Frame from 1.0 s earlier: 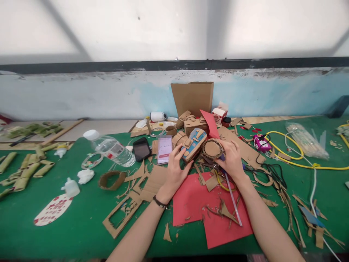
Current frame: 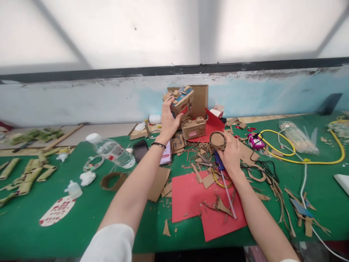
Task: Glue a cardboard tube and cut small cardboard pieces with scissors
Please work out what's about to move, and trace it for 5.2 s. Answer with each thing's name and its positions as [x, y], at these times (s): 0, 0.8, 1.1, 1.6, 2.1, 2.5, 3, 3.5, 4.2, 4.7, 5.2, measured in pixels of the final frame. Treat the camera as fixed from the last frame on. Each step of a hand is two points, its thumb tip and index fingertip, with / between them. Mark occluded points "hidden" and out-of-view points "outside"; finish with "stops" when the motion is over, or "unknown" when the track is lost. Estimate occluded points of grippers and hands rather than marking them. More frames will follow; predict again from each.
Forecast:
cardboard camera model with blue top and red window: [181, 101] [199, 111] stops
short cardboard tube: [218, 140] [216, 142] [215, 142] [208, 149] [197, 151] [187, 150] [187, 150] [187, 154] [187, 162] [186, 158] [182, 156]
creased cardboard rectangle: [159, 183] [159, 183] [159, 183] [159, 183] [159, 183] [159, 183] [157, 190] [173, 170] [216, 145] [215, 147] [212, 146]
left hand: [182, 114]/[174, 99] [184, 115]/[178, 104] [178, 122]/[174, 121] [181, 149]/[186, 149] [172, 161]/[171, 154] [168, 175]/[164, 163] [167, 163]/[165, 154] [188, 164]/[180, 152] [189, 170]/[192, 155] [194, 160]/[186, 145] [189, 155]/[181, 140]
right hand: [219, 147]/[225, 133] [217, 148]/[222, 134] [216, 148]/[222, 135] [205, 155]/[212, 140] [200, 159]/[204, 145] [209, 153]/[211, 143] [233, 144]/[232, 141] [194, 182]/[192, 161] [219, 149]/[224, 139] stops

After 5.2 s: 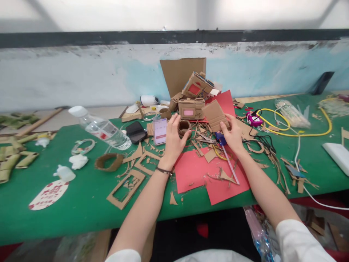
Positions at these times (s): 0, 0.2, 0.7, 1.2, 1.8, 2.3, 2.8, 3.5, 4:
creased cardboard rectangle: [215, 116] [214, 115] [193, 128] [196, 131] [190, 129] [181, 126] [171, 129] [179, 120] [171, 109]
blue hot glue gun: [221, 138] [221, 138] [221, 138] [222, 138] [241, 115] [241, 120] stops
scissors with red and yellow handles: [215, 148] [215, 148] [215, 148] [215, 148] [215, 148] [215, 148] [216, 145] [239, 109] [212, 123]
left hand: [189, 131]/[180, 116] [199, 141]/[193, 124] [194, 134]/[188, 131] [196, 137]/[193, 134] [193, 135]/[191, 133] [190, 134]/[184, 128] [185, 132]/[180, 126] [181, 123]/[177, 125] [169, 114]/[169, 117]
right hand: [220, 123]/[222, 115] [219, 124]/[217, 121] [230, 126]/[228, 126] [231, 142]/[226, 137] [248, 123]/[246, 117] [240, 125]/[240, 122] [229, 141]/[226, 140] [232, 119]/[232, 113] [213, 129]/[208, 126]

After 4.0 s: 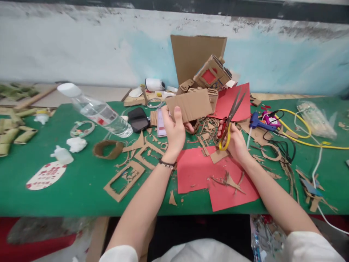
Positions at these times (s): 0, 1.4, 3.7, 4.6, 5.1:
creased cardboard rectangle: [189, 106] [201, 111] [209, 123] [186, 108] [200, 116]
scissors with red and yellow handles: [228, 122] [217, 133] hidden [220, 139] [218, 138]
left hand: [179, 105]/[177, 107] [203, 118]/[196, 123] [213, 127]/[211, 128] [188, 111]/[191, 123] [206, 120]/[206, 134]
right hand: [227, 128]/[220, 123] [214, 138]/[209, 140] unknown

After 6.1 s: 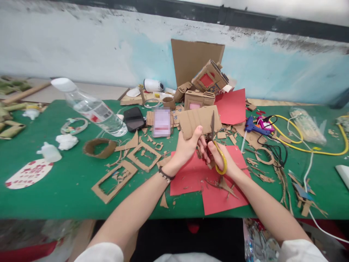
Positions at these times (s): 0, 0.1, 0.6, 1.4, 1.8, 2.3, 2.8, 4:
right hand: [208, 141]/[204, 153] [209, 140]/[205, 154] [208, 139]/[209, 153] [207, 143]/[205, 150] [208, 141]/[207, 146] [208, 140]/[210, 147] [210, 138]/[208, 149] [206, 137]/[213, 151]

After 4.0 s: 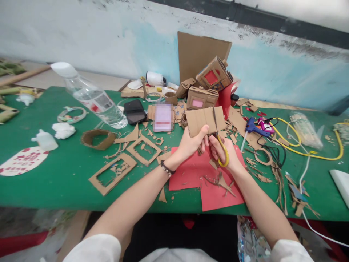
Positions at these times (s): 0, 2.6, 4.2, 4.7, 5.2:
creased cardboard rectangle: [206, 121] [194, 152] stops
left hand: [212, 123]/[207, 142] [225, 121]/[217, 120] [220, 128]/[213, 133] [222, 129]/[213, 134] [221, 126]/[208, 131]

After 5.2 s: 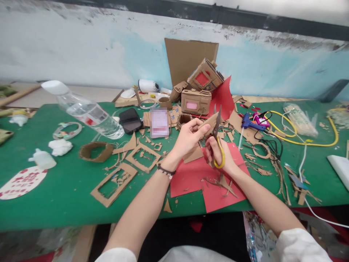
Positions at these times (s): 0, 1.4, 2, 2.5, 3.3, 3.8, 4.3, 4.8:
small cardboard piece: [209, 124] [196, 123] [200, 120] [196, 119] [205, 121] [203, 125] [206, 122] [200, 129]
left hand: [215, 125]/[204, 132] [202, 124]/[196, 127] [205, 120]/[201, 127] [201, 116]/[197, 123] [211, 124]/[204, 130] [210, 129]/[201, 135] [212, 125]/[206, 134] [203, 131]/[195, 139]
right hand: [210, 135]/[207, 145] [203, 142]/[206, 148] [203, 141]/[206, 148] [205, 138]/[204, 143] [204, 140]/[203, 145] [203, 142]/[206, 147] [207, 138]/[211, 145] [202, 143]/[212, 149]

